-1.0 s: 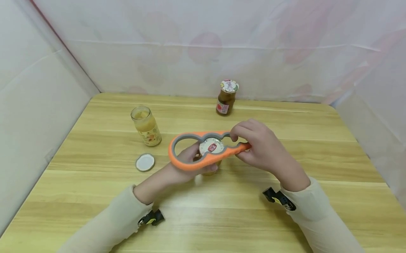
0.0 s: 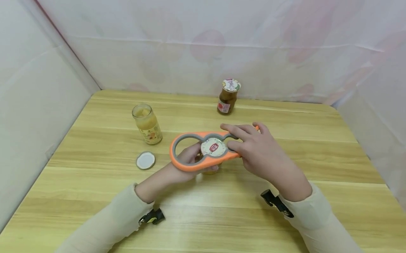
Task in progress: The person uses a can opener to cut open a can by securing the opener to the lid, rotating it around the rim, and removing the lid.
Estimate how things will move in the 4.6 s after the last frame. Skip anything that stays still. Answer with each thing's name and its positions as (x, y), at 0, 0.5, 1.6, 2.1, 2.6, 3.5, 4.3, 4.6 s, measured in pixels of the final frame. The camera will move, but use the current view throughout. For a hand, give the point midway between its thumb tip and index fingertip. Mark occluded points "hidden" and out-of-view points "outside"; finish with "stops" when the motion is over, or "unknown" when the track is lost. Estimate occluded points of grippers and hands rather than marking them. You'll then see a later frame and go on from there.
orange and gray jar opener: (211, 149) (210, 149) (210, 150) (212, 153) (213, 157) (216, 169) (217, 174) (216, 174)
glass jar of orange fruit: (210, 159) (211, 159) (210, 159) (211, 161) (213, 164) (216, 170) stops
white jar lid with red logo: (213, 148) (213, 147) (214, 149) (216, 151) (217, 154) (222, 162) (223, 165) (223, 166)
left hand: (226, 152) (227, 152) (227, 152) (223, 148) (230, 154) (231, 166) (232, 172) (231, 170)
right hand: (240, 151) (232, 146) (233, 149) (235, 147) (235, 149) (241, 139) stops

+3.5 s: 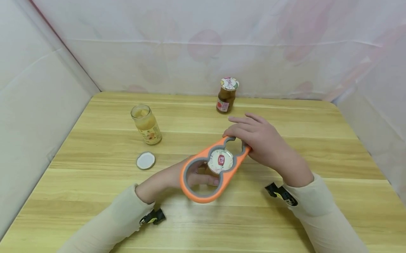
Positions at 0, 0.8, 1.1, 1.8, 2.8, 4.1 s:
glass jar of orange fruit: (214, 168) (215, 171) (215, 171) (216, 170) (210, 159) (202, 143)
left hand: (229, 164) (230, 170) (229, 168) (230, 167) (221, 165) (208, 142)

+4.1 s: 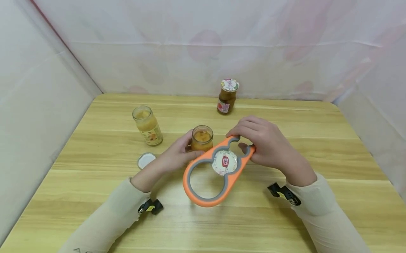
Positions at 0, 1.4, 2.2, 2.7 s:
glass jar of orange fruit: (202, 143) (199, 130) stops
left hand: (208, 143) (205, 128) (203, 124) unknown

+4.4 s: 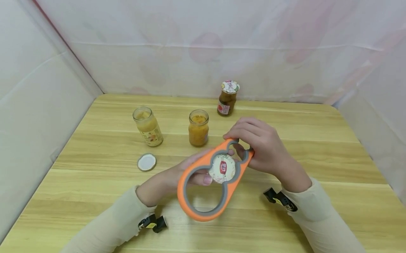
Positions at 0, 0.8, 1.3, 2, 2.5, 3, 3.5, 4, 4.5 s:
white jar lid with red logo: (223, 168) (221, 169) (221, 170) (221, 169) (221, 170) (222, 168) (220, 163) (216, 162) (214, 160)
left hand: (230, 166) (228, 167) (228, 166) (227, 165) (226, 165) (225, 165) (223, 162) stops

